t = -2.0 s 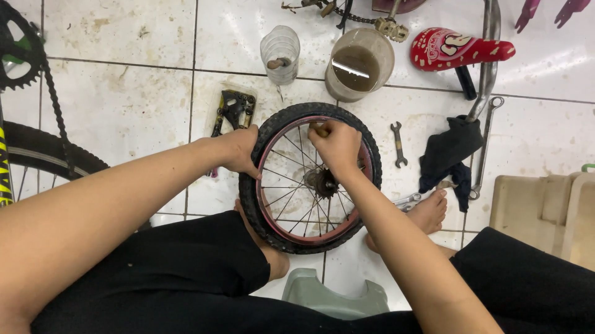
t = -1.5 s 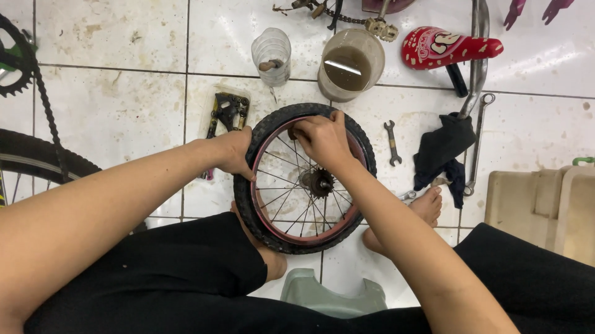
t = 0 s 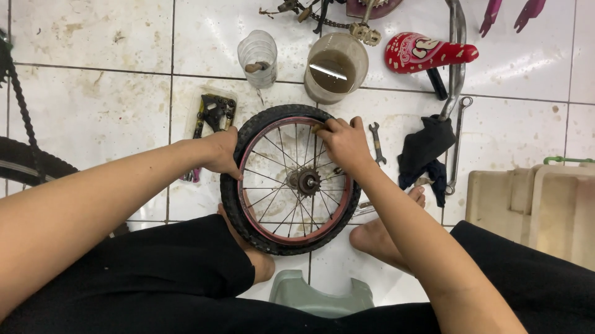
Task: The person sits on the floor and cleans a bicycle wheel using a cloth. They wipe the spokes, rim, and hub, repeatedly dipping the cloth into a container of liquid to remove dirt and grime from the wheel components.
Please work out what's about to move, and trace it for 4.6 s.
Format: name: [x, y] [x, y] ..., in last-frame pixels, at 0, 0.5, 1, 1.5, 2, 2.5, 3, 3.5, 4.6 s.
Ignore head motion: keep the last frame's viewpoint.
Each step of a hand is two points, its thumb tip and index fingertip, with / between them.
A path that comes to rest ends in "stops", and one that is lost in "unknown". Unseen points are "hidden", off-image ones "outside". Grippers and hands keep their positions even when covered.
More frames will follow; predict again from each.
small brown scouring cloth: [318, 128] [330, 140] [338, 152] [349, 180] [349, 189] [335, 211] [319, 226] [320, 224] [309, 177]
right hand: [324, 137]/[319, 135] [335, 151]/[329, 147] [346, 158]/[338, 153] [348, 180]/[349, 177] [347, 195]/[358, 196] [339, 216]/[336, 211] [328, 232]/[322, 224] [327, 235]/[324, 232] [326, 179]/[312, 177]

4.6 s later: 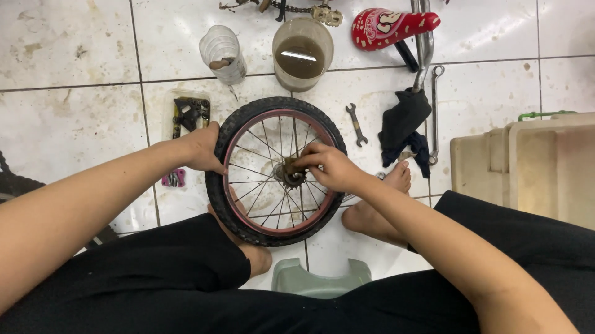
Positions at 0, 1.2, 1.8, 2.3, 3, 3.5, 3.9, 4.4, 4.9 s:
small bicycle wheel with pink rim: [280, 172] [280, 174] [281, 174] [280, 176] [279, 177] [278, 179] [279, 177] [316, 197] [327, 214]
small brown scouring cloth: [293, 168] [292, 174] [323, 163] [316, 166] [293, 173] [335, 162] [384, 159] [369, 130] [359, 161]
left hand: [226, 171]/[213, 139] [227, 172]/[214, 137] [227, 175]/[215, 138] [227, 174]/[215, 138] [227, 176]/[213, 139] [235, 161]/[214, 139] [234, 152]/[216, 139] [316, 182]/[274, 122] [330, 199]/[267, 132]
right hand: [310, 167]/[296, 167] [302, 193]/[292, 183] [325, 175]/[320, 166] [322, 179]/[314, 166] [308, 172]/[301, 175] [348, 171]/[340, 169] [417, 181]/[395, 167] [405, 133]/[389, 134] [373, 184]/[369, 172]

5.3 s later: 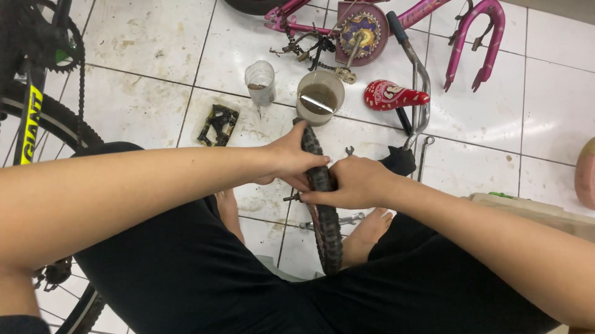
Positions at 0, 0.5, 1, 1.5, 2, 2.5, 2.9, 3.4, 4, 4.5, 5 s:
small bicycle wheel with pink rim: [321, 199] [341, 190] [327, 170] [313, 175] [283, 188] [283, 169] [276, 164] [272, 157] [270, 149] [266, 151] [265, 152]
small brown scouring cloth: hidden hidden hidden hidden [272, 135] [314, 42] [339, 69] [311, 108] [299, 121] [300, 111] [299, 108]
left hand: [329, 159]/[302, 125] [345, 157]/[338, 141] [321, 164]/[308, 144] [320, 168]/[306, 151] [299, 175]/[277, 168] [281, 148]/[265, 149] [275, 140]/[258, 147] [274, 125]/[257, 145] [267, 120]/[249, 144] [265, 120]/[247, 144] [262, 121]/[244, 142]
right hand: [306, 196]/[340, 202] [349, 189]/[370, 190] [357, 163]/[355, 145] [331, 169]/[325, 153] [304, 166]/[285, 145] [325, 57]/[317, 52] [347, 75]/[339, 62] [317, 110]/[308, 100] [307, 127]/[304, 121] [295, 107]/[303, 106] [301, 100]/[307, 103]

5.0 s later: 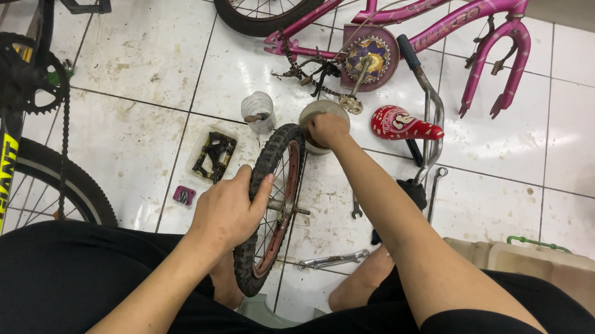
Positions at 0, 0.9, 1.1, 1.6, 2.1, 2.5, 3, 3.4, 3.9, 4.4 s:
small bicycle wheel with pink rim: [272, 208] [271, 207] [271, 207] [270, 210] [273, 217] [284, 228] [277, 200] [291, 191] [292, 188] [291, 185]
small brown scouring cloth: [308, 131] [307, 131] [308, 128] [305, 128] [310, 121] [331, 111] [351, 136] [340, 159] [282, 179] [273, 187]
left hand: [270, 176]/[249, 193] [269, 173]/[248, 191] [270, 176]/[248, 192] [266, 176]/[243, 186] [282, 197]/[270, 169] [303, 217]/[297, 187] [298, 146]/[269, 154] [304, 134]/[295, 131] [303, 133]/[302, 131] [297, 130]/[294, 129]
right hand: [310, 124]/[316, 125] [310, 122]/[314, 127] [308, 122]/[311, 119] [308, 119]/[318, 131] [308, 125]/[310, 115] [332, 123]/[333, 102] [357, 146]/[359, 119] [341, 158]/[354, 148] [280, 170]/[282, 165] [271, 182]/[273, 174]

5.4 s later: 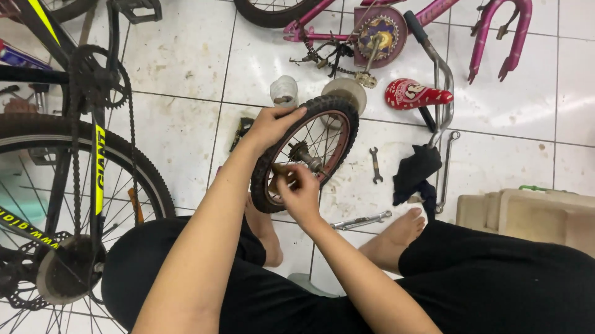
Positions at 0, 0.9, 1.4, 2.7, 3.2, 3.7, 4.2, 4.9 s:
small brown scouring cloth: [282, 173] [276, 192] [281, 215] [291, 202] [295, 206] [292, 210] [283, 208] [309, 196]
left hand: [308, 110]/[297, 109] [307, 111]/[301, 117] [308, 111]/[303, 121] [309, 112]/[304, 119] [307, 114]/[303, 121] [310, 117]/[304, 122] [306, 118]/[300, 123] [322, 131]/[311, 125]
right hand: [279, 177]/[281, 171] [279, 189]/[277, 182] [282, 213]/[280, 206] [289, 203]/[288, 196] [296, 205]/[295, 202] [292, 209]/[293, 207] [283, 204]/[281, 201] [308, 196]/[307, 191]

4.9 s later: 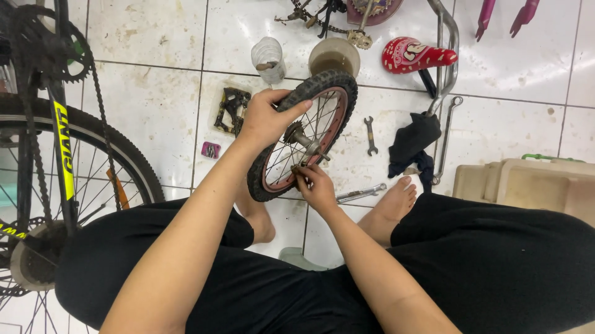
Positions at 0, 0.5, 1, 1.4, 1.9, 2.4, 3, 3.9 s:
small brown scouring cloth: [299, 175] [293, 179] [293, 178] [296, 187] [298, 175] [318, 164] [316, 168] [322, 162]
left hand: [310, 108]/[298, 101] [320, 115]/[309, 101] [319, 115]/[310, 103] [325, 120]/[317, 104] [326, 120]/[319, 104] [322, 118]/[314, 103] stops
right hand: [298, 176]/[297, 170] [291, 177]/[292, 173] [292, 177]/[290, 170] [295, 182]/[293, 178] [300, 177]/[296, 168] [317, 161]/[317, 161] [314, 172]/[313, 164] [320, 166]/[320, 158]

